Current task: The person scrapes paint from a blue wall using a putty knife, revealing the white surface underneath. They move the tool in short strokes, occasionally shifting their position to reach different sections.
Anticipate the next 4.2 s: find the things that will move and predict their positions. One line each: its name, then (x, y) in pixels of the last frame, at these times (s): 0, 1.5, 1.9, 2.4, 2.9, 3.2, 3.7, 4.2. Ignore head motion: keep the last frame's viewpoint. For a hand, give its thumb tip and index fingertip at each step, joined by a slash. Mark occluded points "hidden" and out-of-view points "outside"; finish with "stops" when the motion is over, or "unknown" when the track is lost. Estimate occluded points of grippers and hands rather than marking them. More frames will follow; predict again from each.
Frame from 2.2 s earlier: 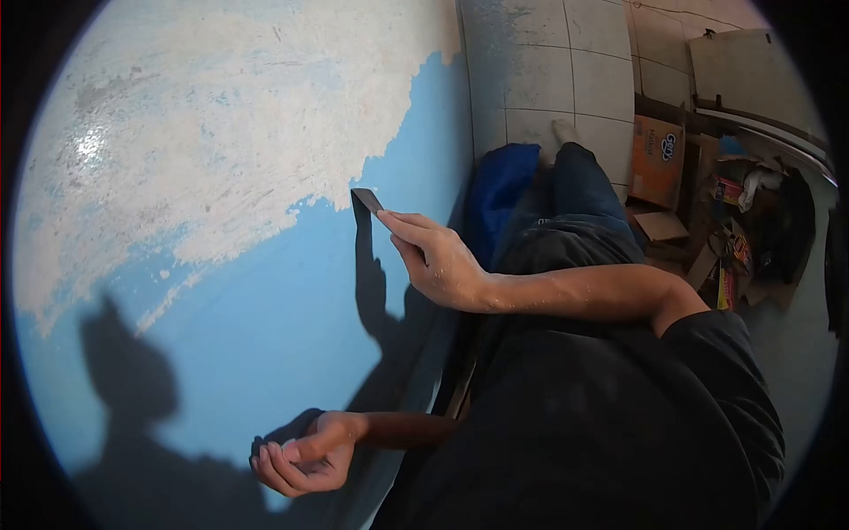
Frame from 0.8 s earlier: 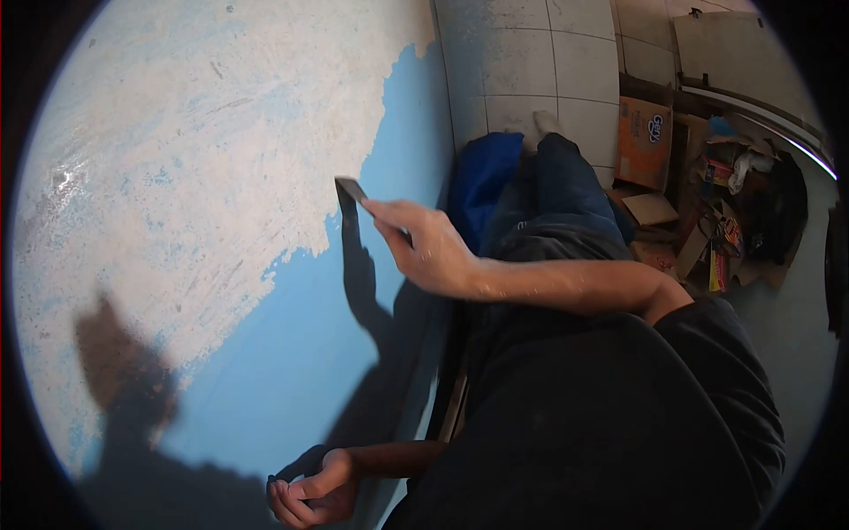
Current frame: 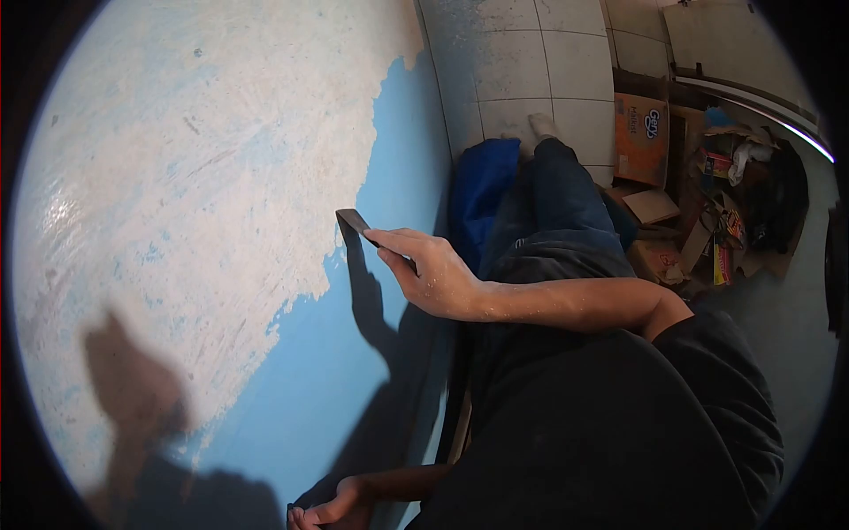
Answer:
metal putty knife with black handle: (359, 225) (383, 160) (379, 170) (384, 157) (382, 153) (382, 147) (377, 183) (387, 136)
left hand: (318, 520)/(294, 508) (292, 499)/(296, 503) (290, 499)/(292, 502) (287, 492)/(292, 499) (280, 490)/(288, 501) (281, 492)/(289, 504) (272, 485)/(281, 499) (269, 481)/(278, 498)
right hand: (384, 246)/(369, 224) (401, 182)/(390, 167) (399, 188)/(387, 173) (401, 176)/(391, 163) (392, 178)/(389, 159) (395, 180)/(389, 160) (395, 206)/(384, 183) (397, 158)/(396, 150)

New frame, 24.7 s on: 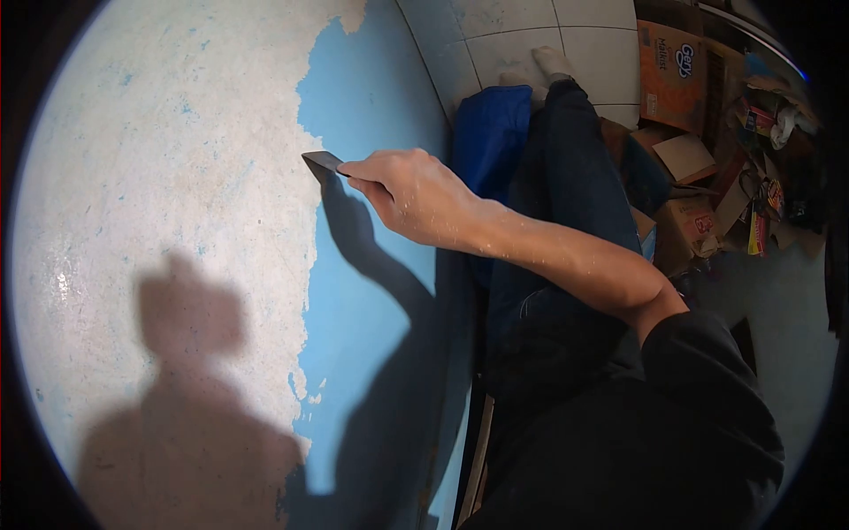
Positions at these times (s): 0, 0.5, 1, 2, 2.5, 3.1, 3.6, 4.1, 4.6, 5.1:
metal putty knife with black handle: (332, 163) (329, 133) (328, 137) (339, 178) (336, 156) (336, 156) (335, 120) (338, 156) (330, 117) (322, 153)
right hand: (360, 185)/(349, 171) (358, 150)/(346, 140) (357, 163)/(345, 149) (372, 204)/(358, 189) (369, 183)/(355, 168) (370, 181)/(355, 166) (369, 149)/(351, 134) (369, 177)/(349, 159) (363, 144)/(348, 131) (355, 182)/(341, 167)

